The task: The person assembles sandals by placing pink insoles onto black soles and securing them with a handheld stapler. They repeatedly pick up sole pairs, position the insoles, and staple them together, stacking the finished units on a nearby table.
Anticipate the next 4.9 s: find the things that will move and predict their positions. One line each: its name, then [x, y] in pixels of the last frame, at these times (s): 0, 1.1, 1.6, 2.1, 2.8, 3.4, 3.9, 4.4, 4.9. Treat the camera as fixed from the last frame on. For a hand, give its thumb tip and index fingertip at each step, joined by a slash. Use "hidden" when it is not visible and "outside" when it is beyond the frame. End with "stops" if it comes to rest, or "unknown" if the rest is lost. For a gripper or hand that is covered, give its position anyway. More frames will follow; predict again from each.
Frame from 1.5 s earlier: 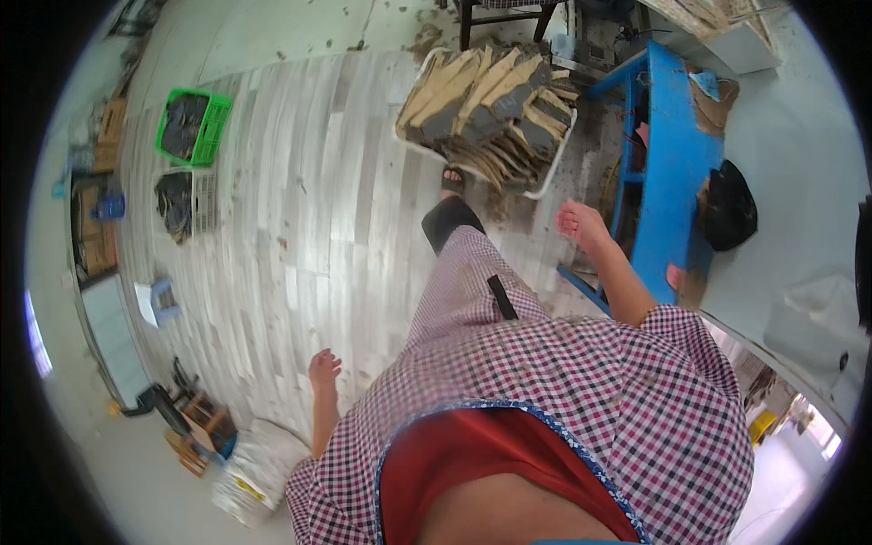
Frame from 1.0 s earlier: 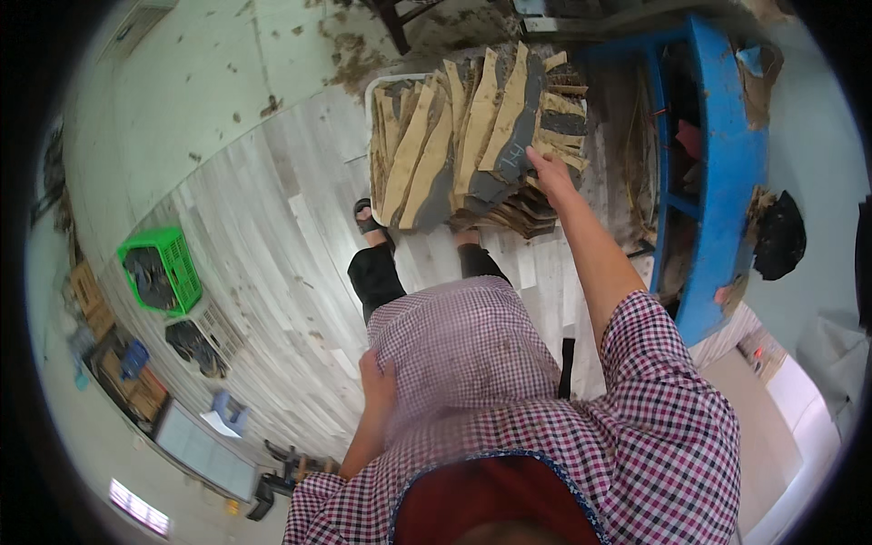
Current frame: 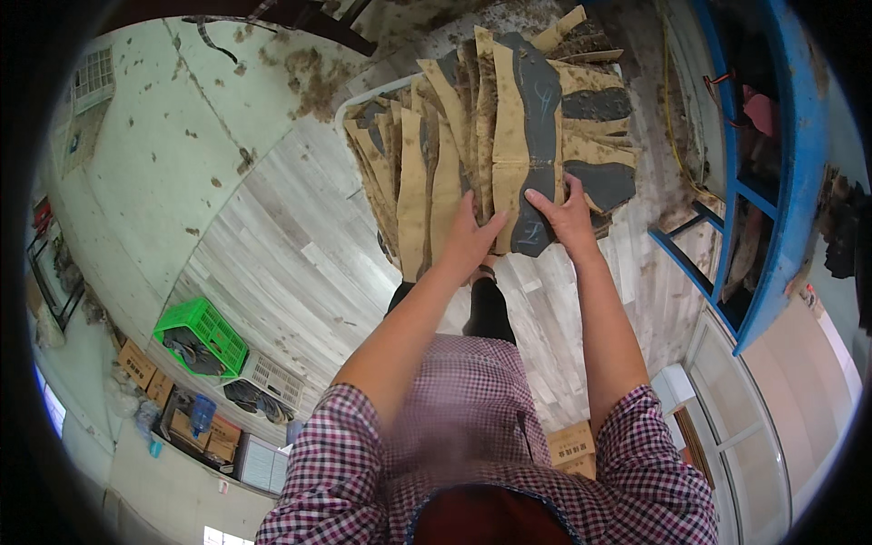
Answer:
small stack of tan and gray shoe panels: [522, 147] [653, 384] [657, 301] [642, 271] hidden [710, 345] hidden [729, 238] hidden
left hand: [506, 214]/[476, 192] [388, 323]/[388, 318] [369, 354]/[367, 343] [362, 370]/[356, 353] [411, 348]/[403, 320] [331, 398]/[328, 385] [360, 409]/[357, 396] [365, 422]/[361, 410] [347, 411]/[345, 399]
right hand: [529, 193]/[560, 176] [627, 397]/[627, 392] [631, 318]/[632, 320] [610, 284]/[610, 283] [675, 428]/[696, 388] [704, 296]/[700, 294] [533, 438]/[528, 377] [699, 197]/[696, 198] [773, 435]/[801, 385]

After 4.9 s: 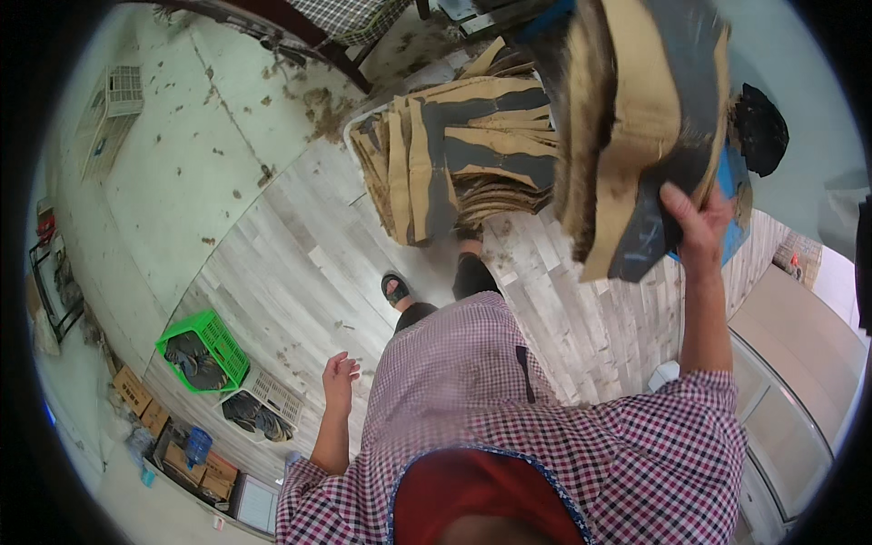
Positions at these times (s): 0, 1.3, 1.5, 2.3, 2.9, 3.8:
small stack of tan and gray shoe panels: [643, 136] [402, 260] [397, 348] [295, 313] [403, 105] outside
wooden chair with checkered cushion: [327, 25] [327, 25] [327, 25] [327, 25] [327, 25] outside
left hand: [345, 361]/[345, 354] [332, 424]/[334, 419] [342, 432]/[344, 428] [225, 309]/[270, 273] [302, 107]/[360, 102] unknown
right hand: [667, 188]/[670, 155] [406, 271]/[411, 265] [398, 344]/[408, 335] [333, 358]/[335, 309] [387, 198]/[408, 148] [187, 33]/[241, 12]

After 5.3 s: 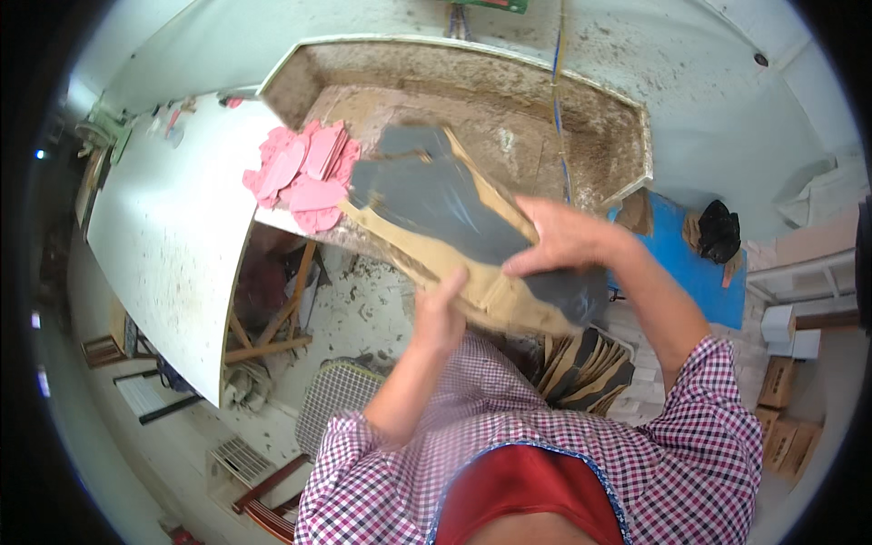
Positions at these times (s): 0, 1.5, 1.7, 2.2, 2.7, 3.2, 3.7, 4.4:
small stack of tan and gray shoe panels: [470, 232] [506, 118] stops
thick stack of tan and gray shoe panels: [555, 406] [555, 406] [555, 406] [563, 410] [545, 427] [533, 431] [529, 445] [532, 462]
left hand: [454, 268]/[451, 241] [596, 333]/[591, 335] [598, 398]/[593, 394] [581, 409]/[571, 400] [569, 424]/[563, 408] [559, 410]/[542, 411] [554, 421]/[549, 408] [554, 446]/[553, 431]
right hand: [506, 274]/[492, 213] [573, 459]/[554, 464] [570, 450]/[550, 451] [582, 420]/[574, 433] [564, 443]/[557, 442] [563, 447]/[555, 445] [551, 459]/[545, 450] [547, 478]/[540, 470]

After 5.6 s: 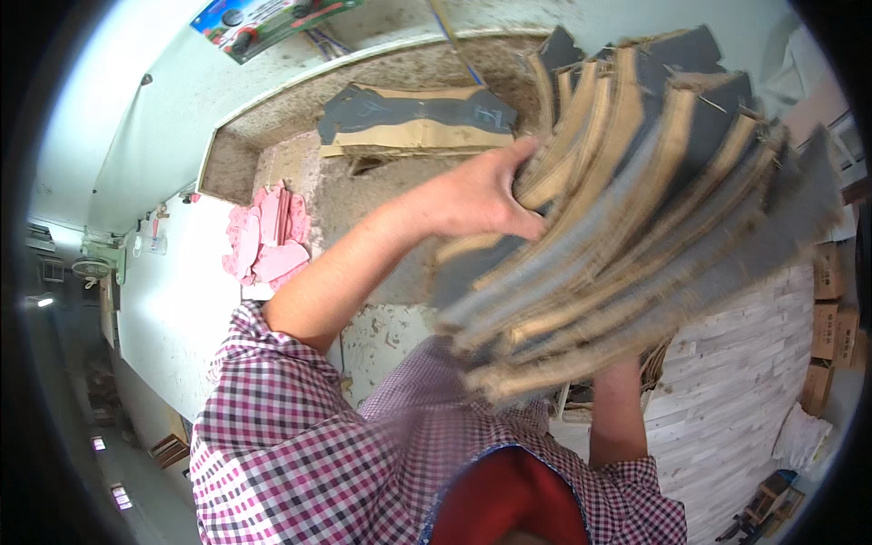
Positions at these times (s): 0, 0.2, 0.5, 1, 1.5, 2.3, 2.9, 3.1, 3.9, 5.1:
thick stack of tan and gray shoe panels: [634, 218] [518, 206] [409, 150] [402, 110] [413, 119] [403, 117] [395, 99] stops
stack of tan and gray shoe panels: [634, 339] [634, 339] [634, 339] [634, 339] [634, 339] [634, 339] [634, 339] [635, 324] [605, 308] [597, 324]
left hand: [543, 230]/[546, 150] [428, 186]/[466, 139] [327, 113]/[348, 127] [319, 103]/[310, 78] [364, 158]/[372, 79] [353, 142]/[365, 88] [554, 334]/[570, 318] [566, 339]/[562, 330] [586, 325]/[577, 317] [584, 314]/[580, 321]
right hand: [631, 293]/[618, 268] [520, 259]/[515, 235] [398, 164]/[406, 176] [378, 115]/[391, 141] [391, 132]/[401, 140] [445, 141]/[452, 129] [645, 338]/[652, 343] [644, 336]/[649, 345] [605, 337]/[625, 332] [599, 334]/[606, 332]

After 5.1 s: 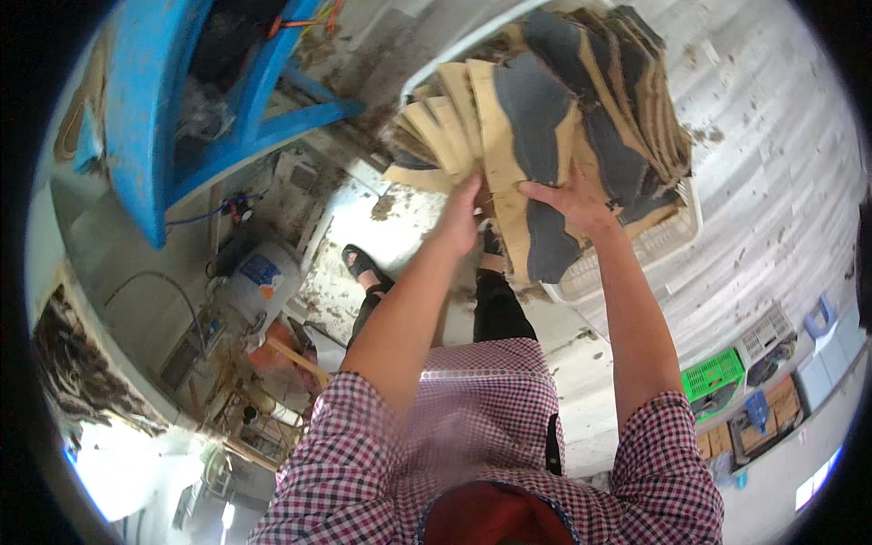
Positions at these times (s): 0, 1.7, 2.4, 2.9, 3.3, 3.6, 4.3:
stack of tan and gray shoe panels: [515, 163] [179, 468] [172, 441] [189, 494] [191, 507] [191, 507] hidden
left hand: [471, 168]/[488, 171] [208, 467]/[201, 439] [196, 437]/[198, 413] [291, 461]/[299, 445] [324, 491]/[325, 488] [349, 492]/[352, 493] [360, 498]/[365, 496]
right hand: [524, 190]/[549, 157] [164, 461]/[140, 452] [158, 438]/[151, 436] [197, 501]/[178, 496] [227, 492]/[224, 488] [255, 491]/[255, 491] [310, 494]/[311, 494]

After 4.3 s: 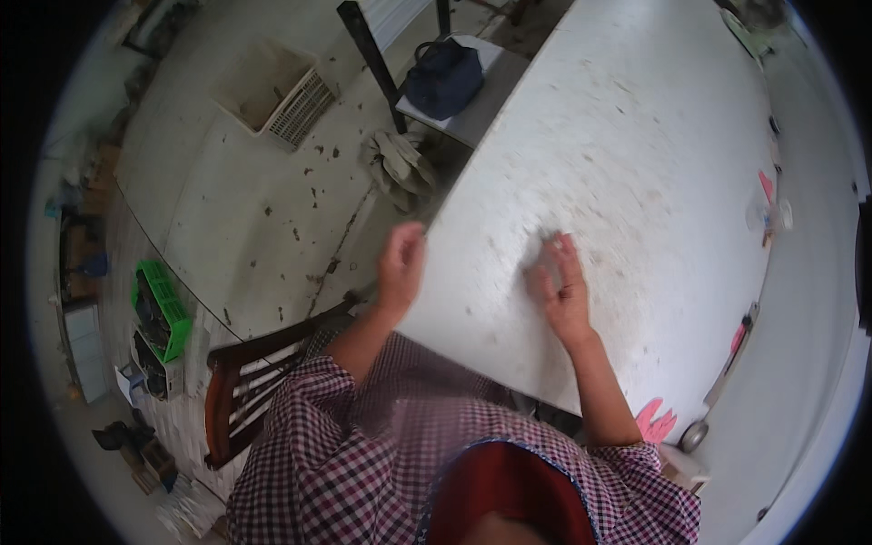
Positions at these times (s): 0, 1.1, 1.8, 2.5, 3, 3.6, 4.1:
pale green woven sack: [402, 166] [399, 197] [310, 195] [742, 146] [640, 186] [733, 230] [707, 221]
left hand: [426, 242]/[420, 229] [365, 165]/[377, 164] [284, 170]/[296, 140] [427, 43]/[417, 31] [481, 21]/[484, 42] [762, 151]/[756, 149] [732, 125]/[721, 107]
right hand: [544, 274]/[549, 249] [539, 218]/[560, 183] [319, 158]/[324, 139] [823, 210]/[818, 183] [666, 327]/[657, 317] [739, 307]/[741, 298] [734, 308]/[751, 330]

